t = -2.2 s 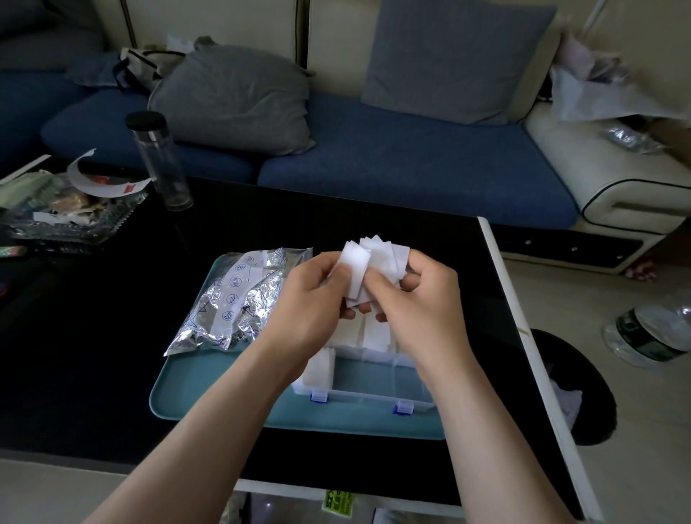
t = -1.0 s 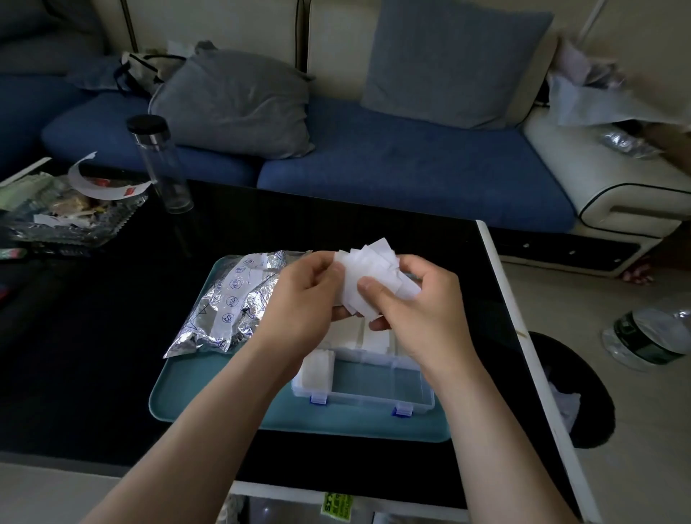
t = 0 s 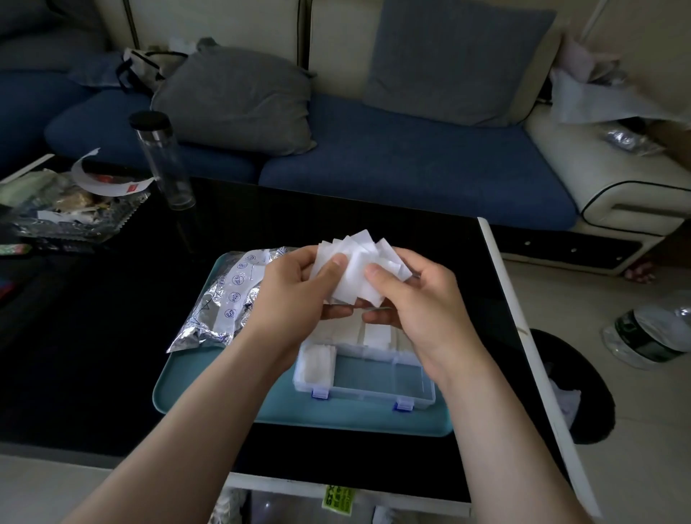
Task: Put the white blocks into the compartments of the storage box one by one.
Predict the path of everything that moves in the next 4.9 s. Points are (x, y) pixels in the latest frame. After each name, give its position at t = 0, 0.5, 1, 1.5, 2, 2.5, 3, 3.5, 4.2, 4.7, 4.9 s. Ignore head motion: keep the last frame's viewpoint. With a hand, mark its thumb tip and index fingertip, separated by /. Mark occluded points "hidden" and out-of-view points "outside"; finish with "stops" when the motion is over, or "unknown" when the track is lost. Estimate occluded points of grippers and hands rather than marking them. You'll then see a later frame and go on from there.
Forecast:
stack of white square pads: (357, 268) (372, 273) (369, 270) (381, 270) (365, 283) (364, 291) (386, 306) (397, 304) (388, 289) (392, 281) (382, 289)
left hand: (340, 258)/(350, 260) (342, 261)/(355, 259) (354, 274)/(352, 261) (327, 287)/(337, 282) (331, 289)/(354, 276) (338, 285)/(364, 290) (364, 315)/(391, 312) (377, 312)/(403, 312) (372, 299)/(384, 296) (357, 318)/(379, 295) (348, 300)/(371, 297)
right hand: (370, 270)/(366, 253) (376, 272)/(369, 269) (385, 265)/(377, 266) (407, 266)/(408, 253) (381, 287)/(377, 291) (366, 287)/(372, 301) (383, 300)/(393, 309) (403, 306)/(412, 319) (399, 287)/(401, 281) (427, 272)/(422, 261) (402, 284)/(395, 277)

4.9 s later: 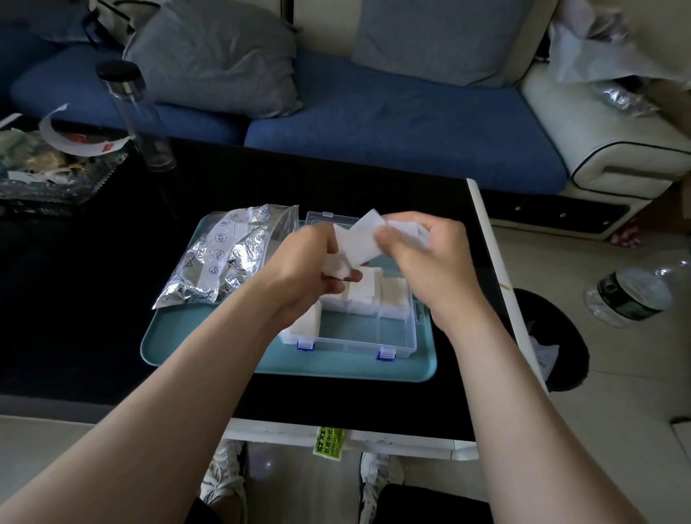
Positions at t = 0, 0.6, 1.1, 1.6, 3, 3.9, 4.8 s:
stack of white square pads: (363, 240) (363, 242) (351, 243) (348, 245) (351, 225) (352, 244) (349, 225)
left hand: (329, 251)/(353, 249) (346, 265)/(364, 259) (321, 243)/(344, 251) (325, 269)/(352, 261) (330, 247)/(354, 232) (333, 222)/(365, 241) (338, 233)/(354, 230)
right hand: (382, 233)/(376, 226) (362, 243)/(370, 234) (359, 233)/(363, 227) (376, 234)/(370, 214) (368, 225)/(369, 221) (341, 245)/(362, 232) (349, 234)/(352, 232)

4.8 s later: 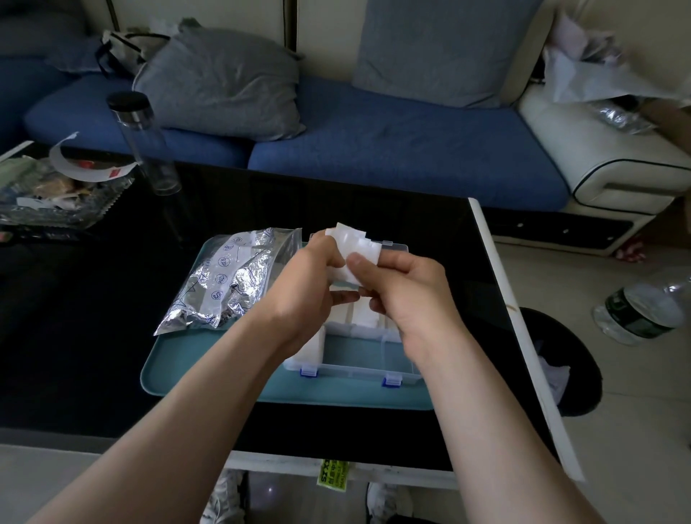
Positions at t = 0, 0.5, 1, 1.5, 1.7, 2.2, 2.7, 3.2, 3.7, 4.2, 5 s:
stack of white square pads: (352, 251) (351, 257) (348, 264) (337, 263) (338, 272) (320, 337) (307, 340) (309, 343) (305, 345) stops
left hand: (342, 260)/(357, 255) (330, 260)/(357, 259) (344, 265)/(360, 271) (335, 255)/(339, 259) (330, 255)/(338, 266) (271, 342)/(280, 330) (294, 367)/(287, 327) (289, 337)/(291, 323) (276, 338)/(284, 343) (284, 308)/(292, 306) (286, 261)/(283, 257)
right hand: (352, 259)/(356, 257) (353, 258)/(365, 265) (344, 270)/(357, 239) (342, 260)/(325, 292) (342, 272)/(347, 300) (332, 339)/(344, 341) (312, 334)/(327, 342) (325, 335)/(333, 334) (319, 338)/(307, 339) (311, 310)/(310, 271) (317, 284)/(311, 255)

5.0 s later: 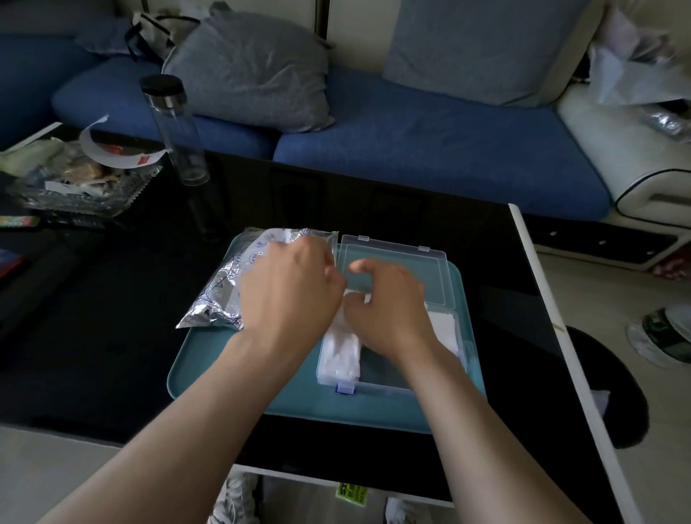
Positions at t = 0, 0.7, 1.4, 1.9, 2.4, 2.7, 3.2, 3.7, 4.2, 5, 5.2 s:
stack of white square pads: hidden (293, 269) (272, 272) (317, 254) (392, 225) (395, 227) (377, 233) (382, 233) (385, 242) stops
silver foil bag: (246, 276) (270, 268) (255, 268) (246, 266) (255, 272) stops
left hand: (329, 267)/(325, 262) (248, 250)/(257, 266) (235, 246)/(250, 261) (271, 246)/(248, 224) (381, 203)/(381, 212) (394, 227)/(399, 225) (367, 230)/(372, 226) (361, 221)/(384, 225) (373, 244)/(390, 242) (365, 244)/(389, 234) (363, 249)/(386, 240)
right hand: (358, 293)/(351, 260) (281, 281)/(298, 280) (258, 287)/(269, 286) (319, 259)/(320, 249) (390, 232)/(394, 216) (398, 230)/(427, 208) (421, 229)/(423, 207) (401, 235)/(412, 223) (406, 230)/(405, 209) (427, 228)/(412, 227) (448, 211)/(448, 198)

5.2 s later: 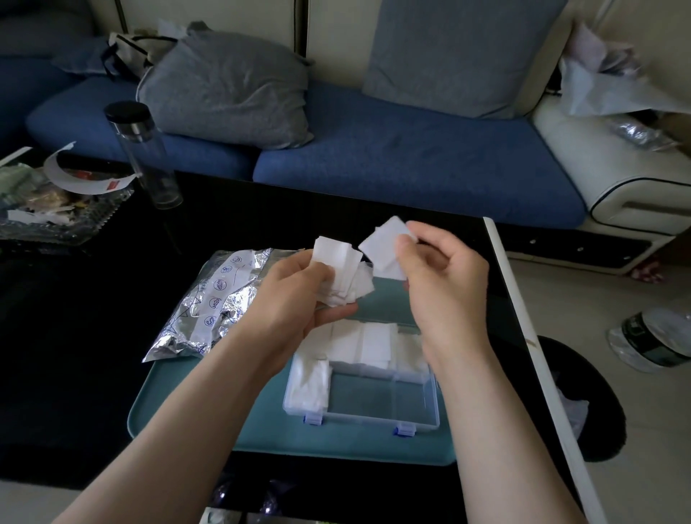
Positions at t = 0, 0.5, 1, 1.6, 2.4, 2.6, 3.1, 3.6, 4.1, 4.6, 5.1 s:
stack of white square pads: (350, 267) (352, 276) (350, 275) (331, 267) (357, 287) (357, 288) (358, 285) (346, 291) (336, 275) (339, 271) (357, 294)
left hand: (326, 278)/(348, 268) (334, 262)/(363, 273) (343, 256)/(370, 276) (312, 254)/(333, 261) (344, 268)/(367, 274) (347, 275)/(367, 277) (342, 252)/(373, 275) (336, 275)/(364, 280) (323, 264)/(344, 262) (307, 264)/(327, 262) (344, 307)/(369, 296)
right hand: (406, 239)/(406, 227) (362, 269)/(373, 244) (363, 265)/(372, 246) (411, 254)/(402, 240) (384, 260)/(366, 243) (369, 265)/(375, 247) (386, 258)/(377, 255) (361, 266)/(342, 245) (366, 270)/(351, 274) (400, 246)/(390, 237) (368, 259)/(367, 256)

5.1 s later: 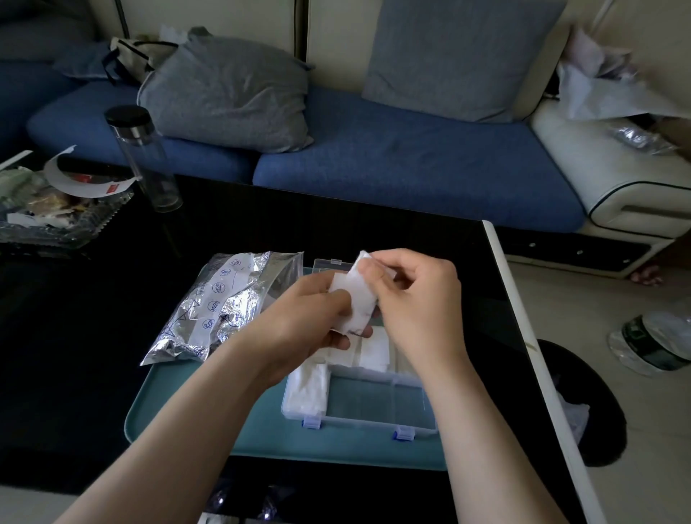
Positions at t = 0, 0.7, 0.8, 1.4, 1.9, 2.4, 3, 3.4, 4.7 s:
stack of white square pads: (355, 297) (356, 301) (353, 299) (344, 290) (341, 324) (353, 345) (356, 397) (346, 399) hidden
silver foil bag: (220, 306) (220, 306) (220, 306) (220, 306) (220, 306) (220, 306) (220, 306) (220, 306) (239, 300)
left hand: (342, 310)/(367, 299) (336, 302)/(381, 291) (340, 307)/(373, 294) (344, 305)/(357, 315) (342, 324)/(360, 324) (343, 343)/(341, 339) (321, 411)/(313, 383) (315, 419)/(310, 384) (207, 288)/(216, 271)
right hand: (366, 262)/(366, 259) (342, 271)/(370, 280) (358, 258)/(367, 273) (325, 303)/(343, 240) (315, 356)/(330, 275) (361, 350)/(356, 353) (379, 399)/(388, 401) (356, 389)/(376, 390) (244, 318)/(257, 296)

